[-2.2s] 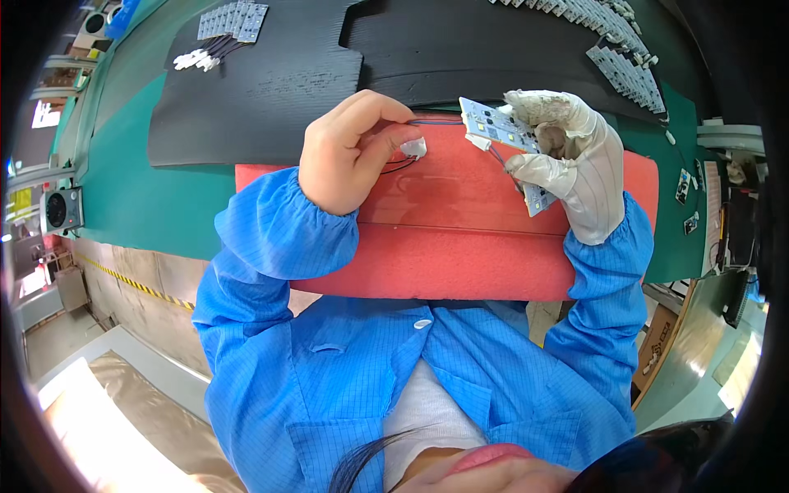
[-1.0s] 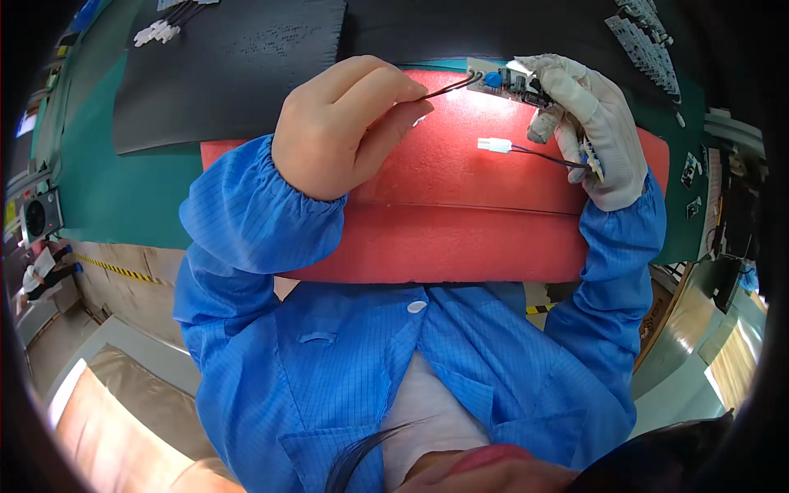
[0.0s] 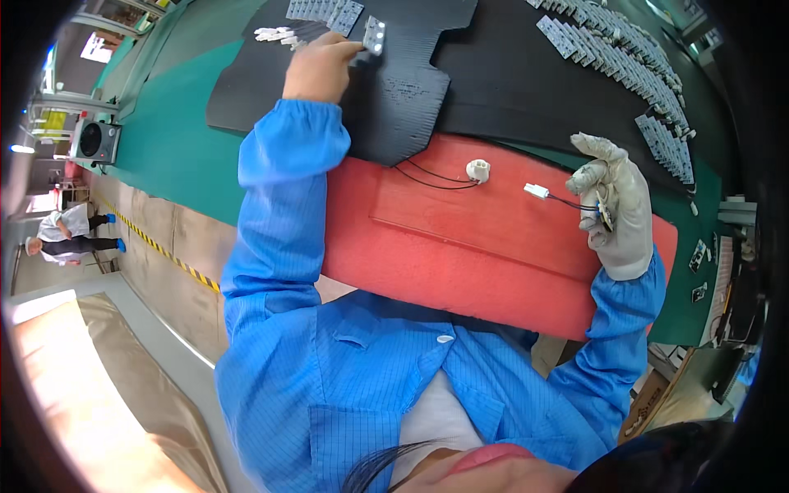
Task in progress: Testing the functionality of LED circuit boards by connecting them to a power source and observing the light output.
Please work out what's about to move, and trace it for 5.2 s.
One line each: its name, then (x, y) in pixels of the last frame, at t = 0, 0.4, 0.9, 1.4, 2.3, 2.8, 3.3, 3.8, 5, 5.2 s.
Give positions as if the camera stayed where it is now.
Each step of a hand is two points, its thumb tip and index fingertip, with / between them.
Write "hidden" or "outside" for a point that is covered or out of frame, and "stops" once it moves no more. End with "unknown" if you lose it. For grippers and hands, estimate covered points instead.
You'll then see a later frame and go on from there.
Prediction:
LED circuit board with wire and white plug: (374, 36) (357, 24) (357, 24) (357, 24) (357, 24) (357, 24) hidden hidden hidden hidden
LED circuit board with wire and white plug: (604, 212) (584, 200) (569, 211) (566, 176) (562, 174) (550, 168) (547, 161) (543, 158) (551, 179) (490, 107)
left hand: (346, 50)/(356, 45) (445, 124)/(458, 102) (499, 190)/(520, 174) (494, 177)/(512, 165) (472, 154)/(480, 148) (472, 162)/(480, 158) (472, 164)/(482, 159) (462, 159)/(472, 151) (506, 172)/(511, 164) (441, 105)/(449, 102)
right hand: (627, 152)/(580, 141) (615, 193)/(562, 143) (563, 271)/(542, 150) (564, 217)/(558, 121) (569, 210)/(593, 144) (583, 159)/(568, 154) (582, 156)/(566, 154) (579, 158)/(567, 153) (599, 163)/(581, 145) (592, 152)/(569, 150)

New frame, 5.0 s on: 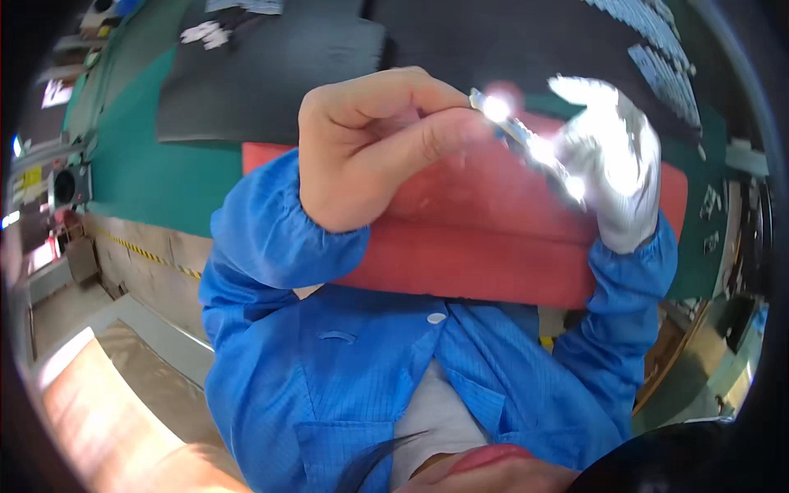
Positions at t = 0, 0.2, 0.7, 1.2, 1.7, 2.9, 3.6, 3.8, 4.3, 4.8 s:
LED circuit board with wire and white plug: (528, 145) (429, 54) outside outside outside hidden hidden hidden hidden hidden
bunch of wired LED circuit boards: (666, 84) (666, 84) (666, 84) (655, 72) (533, 52) (574, 72) (556, 52) (543, 50) (556, 80) (518, 107)
left hand: (465, 138)/(471, 126) (365, 66)/(378, 59) (257, 24)/(259, 13) (275, 28)/(276, 9) (288, 29)/(289, 8) (532, 38)/(520, 10) (490, 27)/outside (492, 28)/(493, 6) (423, 13)/(458, 17) (396, 105)/(422, 94)
right hand: (594, 109)/(568, 86) (583, 96)/(553, 93) (560, 133)/(541, 112) (644, 72)/(686, 58) (515, 74)/(553, 22) (651, 34)/(582, 19) (673, 72)/(607, 45) (596, 60)/(604, 29) (639, 41)/(565, 28) (591, 64)/(508, 74)

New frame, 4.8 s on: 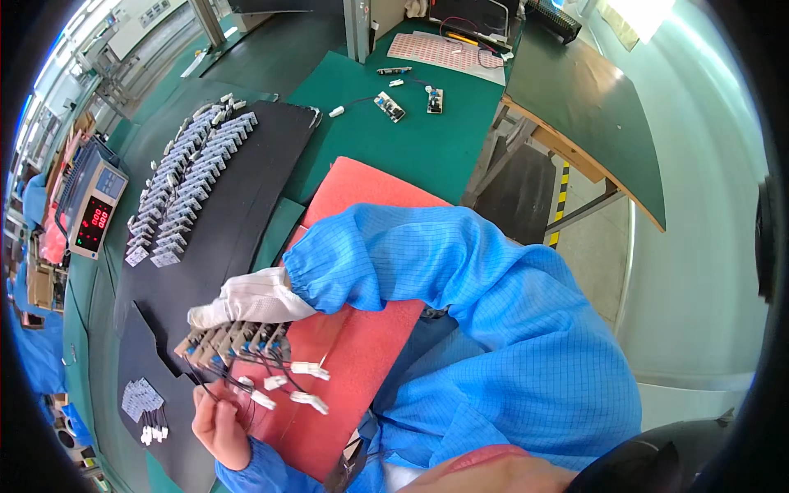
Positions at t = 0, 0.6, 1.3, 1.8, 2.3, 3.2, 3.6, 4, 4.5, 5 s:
bunch of wired LED circuit boards: (234, 341) (256, 367) (265, 307) (273, 289) (273, 293) (245, 322) (256, 327) (269, 345) (267, 349) (271, 327)
LED circuit board with wire and white plug: hidden (243, 386) (209, 364) (211, 368) (214, 344) (153, 410) (153, 410) hidden hidden hidden
LED circuit board with wire and white plug: hidden hidden hidden hidden hidden (185, 377) (197, 365) (203, 372) (210, 384) (200, 382)
left hand: (219, 401)/(219, 385) (243, 402)/(235, 396) (246, 382)/(231, 379) (244, 383)/(230, 376) (238, 377)/(227, 371) (247, 376)/(234, 367) (244, 365)/(236, 357) (230, 371)/(227, 362) (239, 380)/(230, 375) (242, 384)/(231, 382)
right hand: (193, 322)/(208, 351) (266, 382)/(231, 356) (214, 291)/(257, 311) (242, 285)/(231, 277) (227, 283)/(247, 284) (202, 299)/(210, 311) (211, 311)/(222, 321) (232, 338)/(222, 322) (245, 337)/(217, 320) (228, 314)/(239, 314)

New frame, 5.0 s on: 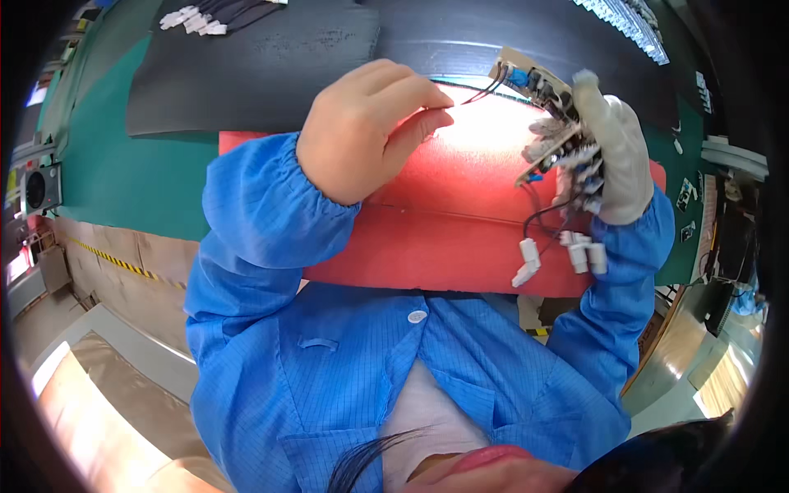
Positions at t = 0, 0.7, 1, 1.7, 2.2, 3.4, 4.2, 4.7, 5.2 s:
bunch of wired LED circuit boards: (570, 163) (578, 158) (580, 152) (572, 110) (560, 160) (576, 170) (586, 158) (580, 111) (553, 149)
LED circuit board with wire and white plug: (535, 84) (492, 71) (530, 78) outside outside hidden hidden hidden hidden
LED circuit board with wire and white plug: hidden hidden hidden (562, 76) (542, 81) (538, 92) (527, 82) outside outside
left hand: (435, 118)/(438, 101) (434, 122)/(444, 101) (470, 121)/(478, 104) (433, 93)/(434, 78) (494, 95)/(493, 93) (432, 119)/(437, 104) (439, 120)/(445, 99) (322, 6)/(328, 1) (487, 155)/(486, 123)
right hand: (587, 105)/(543, 96) (587, 69)/(547, 92) (602, 76)/(546, 89) (598, 69)/(562, 57) (575, 80)/(521, 92) (581, 120)/(544, 94) (576, 74)/(546, 91) (603, 57)/(551, 56) (573, 88)/(541, 65)

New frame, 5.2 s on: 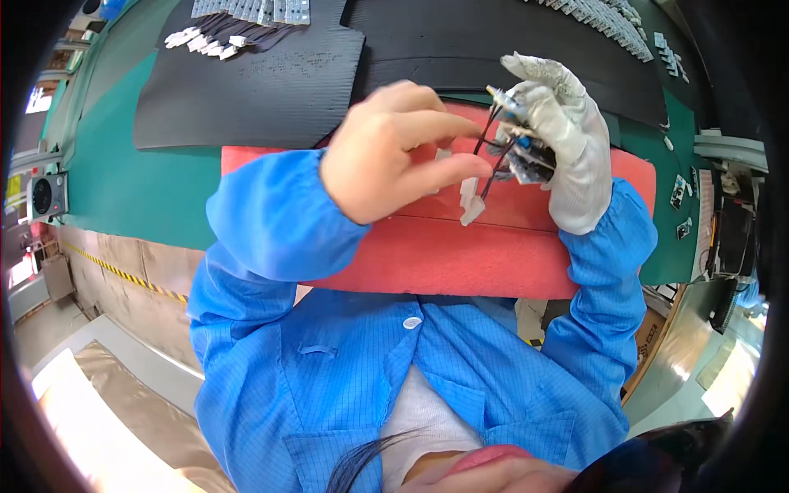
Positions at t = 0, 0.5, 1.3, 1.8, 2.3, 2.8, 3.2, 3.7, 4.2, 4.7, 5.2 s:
bunch of wired LED circuit boards: (526, 150) (517, 182) (546, 189) (560, 176) (565, 167) (565, 141) (556, 134) (551, 135) (534, 144) (527, 160) (569, 173)
LED circuit board with wire and white plug: (508, 104) (491, 88) (508, 101) (489, 124) (488, 100) (434, 56) (308, 3) outside outside stops
LED circuit board with wire and white plug: hidden hidden hidden hidden hidden hidden hidden hidden (537, 115) (522, 118) (517, 74)
left hand: (463, 160)/(461, 131) (432, 87)/(442, 88) (409, 108)/(420, 96) (412, 126)/(423, 113) (412, 133)/(428, 114) (383, 63)/(391, 57) (303, 28)/(286, 15) outside (485, 129)/(479, 111) (469, 122)/(470, 119) (423, 97)/(432, 85)
right hand: (539, 89)/(511, 71) (502, 119)/(479, 97) (534, 127)/(519, 82) (536, 94)/(511, 95) (542, 84)/(517, 93) (572, 51)/(513, 75) (560, 60)/(517, 67) (553, 59)/(512, 67) (551, 74)/(513, 68) (520, 106)/(500, 85) (546, 80)/(507, 89)

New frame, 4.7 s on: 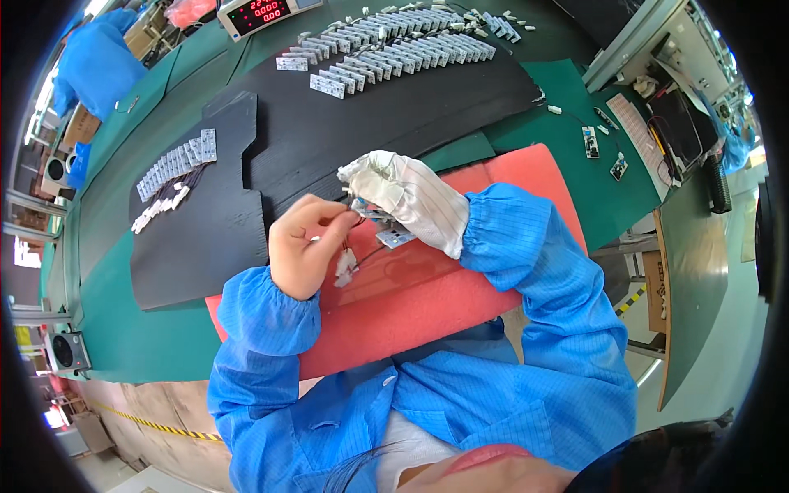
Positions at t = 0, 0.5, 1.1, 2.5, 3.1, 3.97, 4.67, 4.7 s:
bunch of wired LED circuit boards: (391, 228) (433, 215) (431, 227) (450, 190) (457, 215) (424, 235) stops
LED circuit board with wire and white plug: (366, 203) (344, 177) (349, 194) (304, 208) (207, 166) hidden hidden hidden
LED circuit board with wire and white plug: hidden hidden hidden hidden (375, 180) (362, 175) (375, 206) (374, 206)
left hand: (348, 221)/(349, 218) (311, 219)/(313, 208) (309, 237)/(308, 226) (296, 210)/(305, 205) (292, 191)/(283, 177) (311, 236)/(308, 226) (311, 247)/(303, 241) (311, 247)/(304, 239)
right hand: (356, 198)/(350, 185) (369, 165)/(357, 185) (375, 206)/(365, 155) (389, 141)/(376, 159) (387, 186)/(359, 159) (380, 180)/(366, 152) (401, 180)/(372, 171) (400, 182)/(370, 174)

